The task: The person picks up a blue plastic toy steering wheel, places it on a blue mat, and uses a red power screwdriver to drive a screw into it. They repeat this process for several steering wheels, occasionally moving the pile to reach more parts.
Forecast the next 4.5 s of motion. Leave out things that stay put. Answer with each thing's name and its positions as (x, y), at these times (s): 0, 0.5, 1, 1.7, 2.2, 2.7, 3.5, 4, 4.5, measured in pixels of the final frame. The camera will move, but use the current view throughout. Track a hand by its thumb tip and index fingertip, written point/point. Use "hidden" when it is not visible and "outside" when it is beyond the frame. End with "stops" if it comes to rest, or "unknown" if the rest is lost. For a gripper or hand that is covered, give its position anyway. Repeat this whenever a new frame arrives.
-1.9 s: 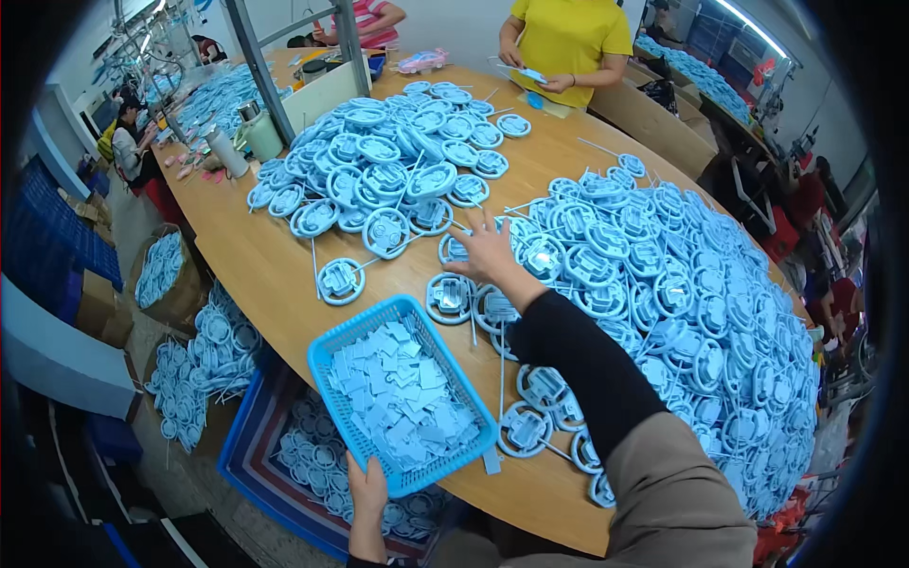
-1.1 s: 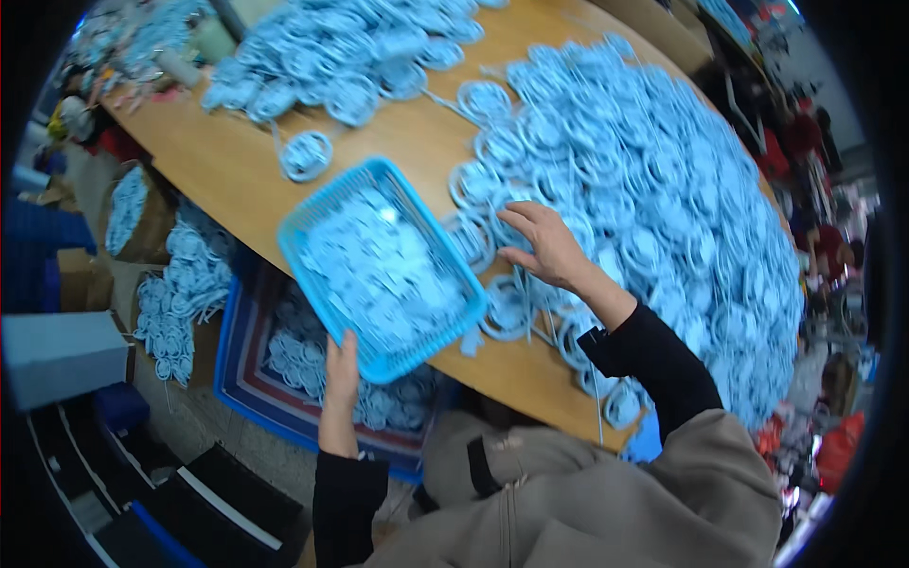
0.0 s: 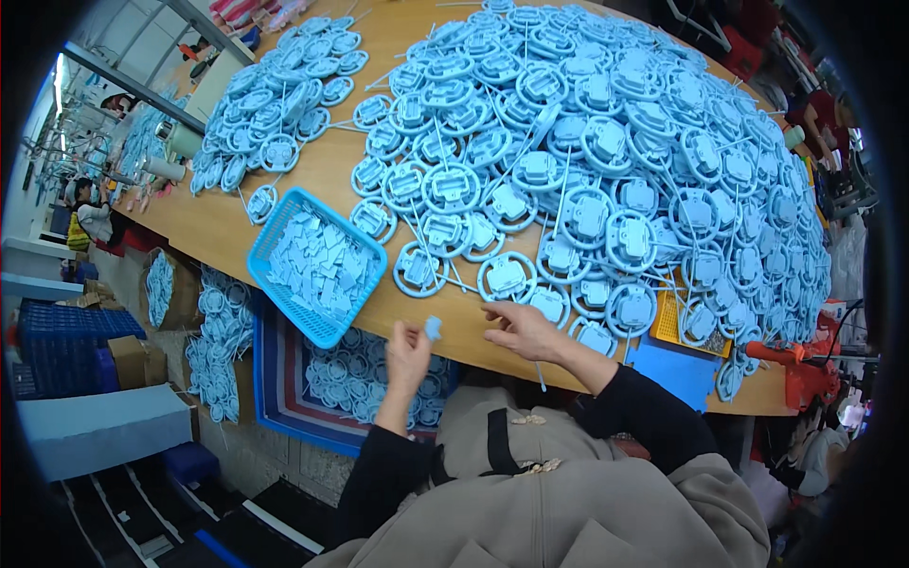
small blue plastic cover: (433, 328) (542, 270) (599, 357) (658, 470) (658, 446) (626, 342) hidden hidden hidden
blue toy steering wheel: hidden hidden (510, 217) (653, 449) (647, 430) (611, 329) (584, 156) hidden hidden
left hand: (425, 330)/(417, 331) (452, 185)/(433, 167) (505, 217)/(487, 193) (639, 462)/(658, 434) (634, 445)/(659, 410) (602, 336)/(606, 306) (577, 167)/(553, 130) (485, 371)/(473, 361) (511, 301)/(499, 293)
right hand: (489, 337)/(487, 318) (552, 262)/(543, 259) (635, 329)/(633, 310) (647, 464)/(670, 448) (643, 445)/(650, 429) (667, 425)/(676, 419) (745, 386)/(750, 383) (753, 374)/(761, 365) (748, 378)/(753, 370)

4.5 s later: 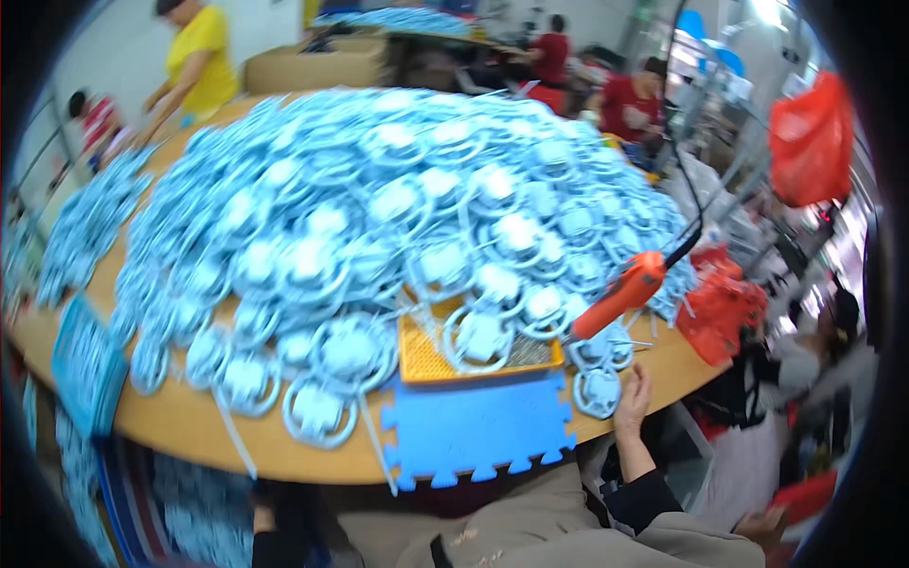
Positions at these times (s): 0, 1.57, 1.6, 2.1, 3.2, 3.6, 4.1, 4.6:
blue toy steering wheel: (479, 339) (479, 339) (479, 339) (479, 339) (479, 339) (479, 339) (484, 327) (427, 290)
blue toy steering wheel: (496, 285) (496, 285) (496, 285) (496, 285) (482, 253) (344, 251) hidden hidden
blue toy steering wheel: (543, 307) (543, 307) (543, 307) (543, 307) (539, 311) (562, 301) (579, 300) (593, 298)
left hand: (303, 402)/(291, 397) (458, 412)/(462, 375) (475, 381)/(483, 335) (430, 264)/(453, 219) (474, 279)/(481, 234) (329, 280)/(348, 228) (494, 346)/(507, 292) (433, 308)/(456, 259)
right hand: (633, 377)/(637, 365) (624, 325)/(638, 293) (626, 314)/(639, 282) (514, 271)/(496, 214) (544, 322)/(540, 284) (566, 307)/(557, 285) (582, 302)/(580, 283) (594, 280)/(593, 266)

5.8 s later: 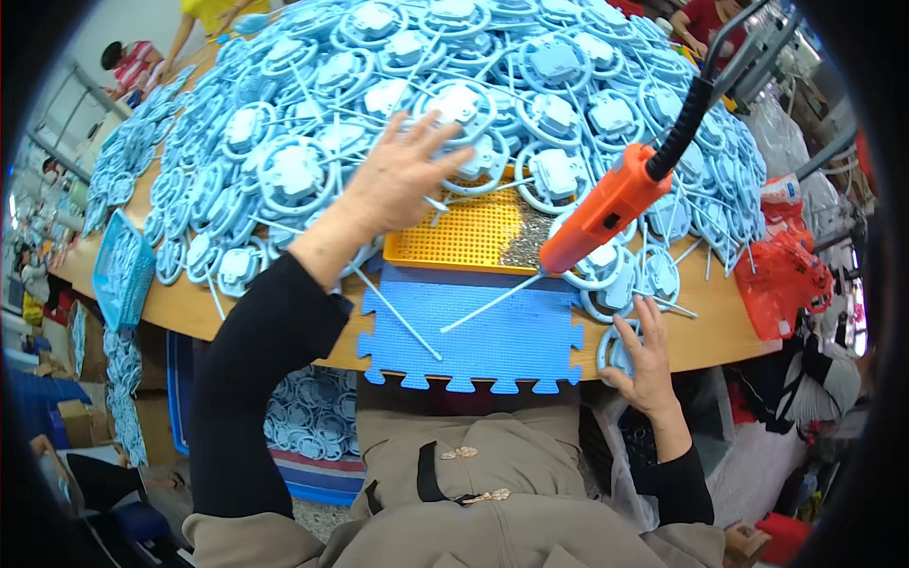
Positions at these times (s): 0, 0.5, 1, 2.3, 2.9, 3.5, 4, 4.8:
red power screwdriver: (605, 209) (605, 209) (605, 209) (605, 209) (621, 207) (673, 194) (679, 212) (669, 197)
blue toy steering wheel: (473, 159) (457, 104) (393, 30) hidden hidden hidden hidden hidden
blue toy steering wheel: hidden hidden (418, 190) (418, 190) (425, 206) (364, 194) (365, 203) (365, 203)
left hand: (430, 177)/(470, 151) (459, 133)/(478, 114) (345, 8)/outside (269, 117)/(275, 82) (431, 236)/(440, 171) (352, 218)/(372, 165) (478, 149)/(454, 142) (212, 111)/(210, 109)
right hand: (604, 369)/(618, 320) (617, 350)/(635, 305) (618, 342)/(642, 302) outside (651, 232)/(611, 169) (638, 222)/(634, 167) (634, 231)/(638, 186) (621, 218)/(628, 175)

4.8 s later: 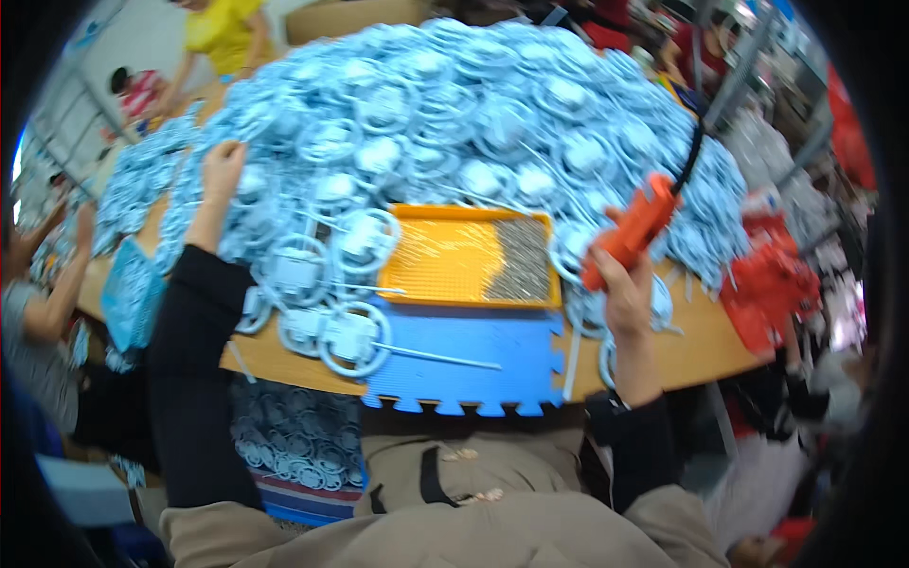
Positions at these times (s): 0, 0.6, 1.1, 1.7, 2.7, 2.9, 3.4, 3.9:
red power screwdriver: (632, 230) (689, 273) (675, 297) (526, 180) (528, 175) (530, 210) (539, 268) (548, 303)
blue toy steering wheel: (579, 253) (604, 281) (463, 336) (448, 354) (478, 344) stops
left hand: (244, 147)/(242, 145) (598, 277)/(628, 254) (444, 345)/(479, 317) (451, 409)/(469, 350) (470, 384)/(472, 345) (474, 318)/(465, 296) (490, 319)/(482, 314) (488, 340)/(487, 330)
right hand: (597, 253)/(607, 214) (668, 277)/(664, 235) (684, 308)/(648, 249) (510, 168)/(520, 172) (526, 162)/(528, 165) (570, 179)/(547, 180) (593, 236)/(548, 230) (614, 271)/(556, 257)

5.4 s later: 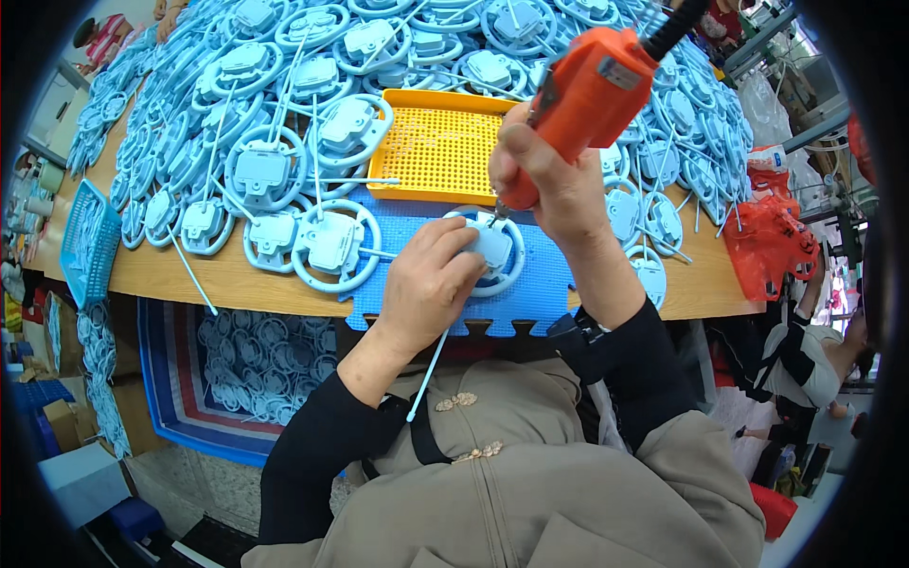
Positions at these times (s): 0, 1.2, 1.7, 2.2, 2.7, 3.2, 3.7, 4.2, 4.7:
red power screwdriver: (575, 114) (528, 146) (419, 102) (337, 101) (293, 105) (592, 122) (599, 78) (574, 60) (589, 45)
blue toy steering wheel: (335, 246) (335, 246) (337, 243) (366, 248) (362, 247) hidden hidden hidden hidden
blue toy steering wheel: hidden hidden hidden hidden hidden hidden (256, 61) (294, 143) (398, 262)
left hand: (475, 269)/(475, 260) (423, 280)/(404, 269) (353, 260)/(306, 225) (377, 266)/(334, 226) (376, 258)/(330, 224) (245, 290)/(191, 247) (280, 71)/(242, 44) (310, 194)/(274, 97) (419, 306)/(392, 230)
right hand: (508, 126)/(512, 131) (516, 209)/(431, 187) (345, 161)/(328, 151) (266, 165)/(278, 165) (240, 176)/(260, 172) (562, 121)/(539, 115) (552, 64)/(548, 68) (531, 46)/(534, 53) (545, 30)/(540, 36)

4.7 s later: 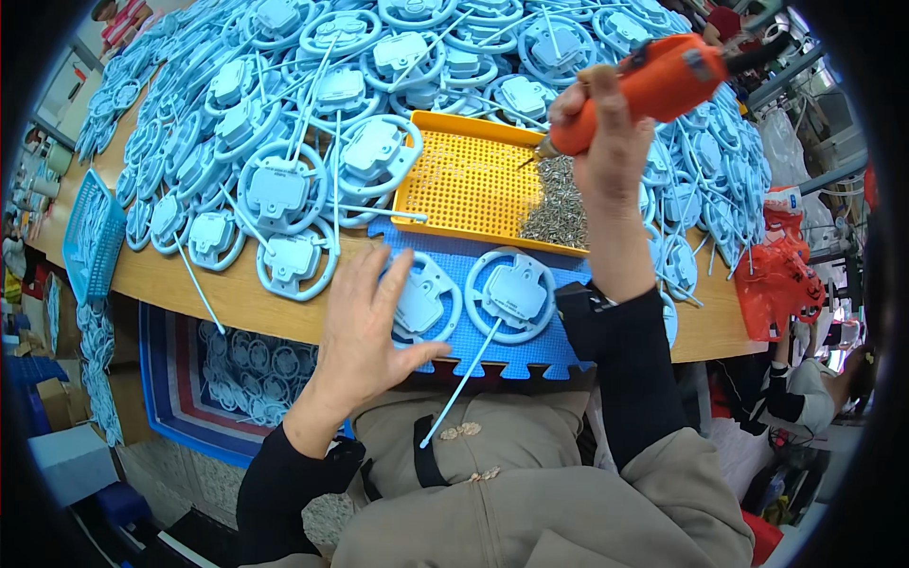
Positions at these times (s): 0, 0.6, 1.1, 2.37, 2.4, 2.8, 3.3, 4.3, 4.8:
red power screwdriver: (639, 94) (514, 176) (492, 177) (591, 140) (602, 140) (621, 146) (666, 142) (619, 108) (675, 187)
blue toy steering wheel: (297, 258) (297, 258) (297, 258) hidden hidden hidden (418, 314) (483, 323) (479, 292)
left hand: (435, 344)/(414, 267) (435, 314)/(402, 260) (439, 314)/(407, 265) (276, 225)/(266, 162) (281, 221)/(272, 158) (273, 230)/(253, 165) (431, 337)/(396, 288) (491, 361)/(474, 300) (491, 323)/(465, 264)
right hand: (598, 73)/(587, 75) (412, 223)/(417, 207) (386, 226)/(409, 229) (561, 150)/(558, 134) (567, 149)/(564, 133) (593, 166)/(586, 146) (624, 127)/(619, 128) (565, 92)/(582, 90) (657, 190)/(599, 168)

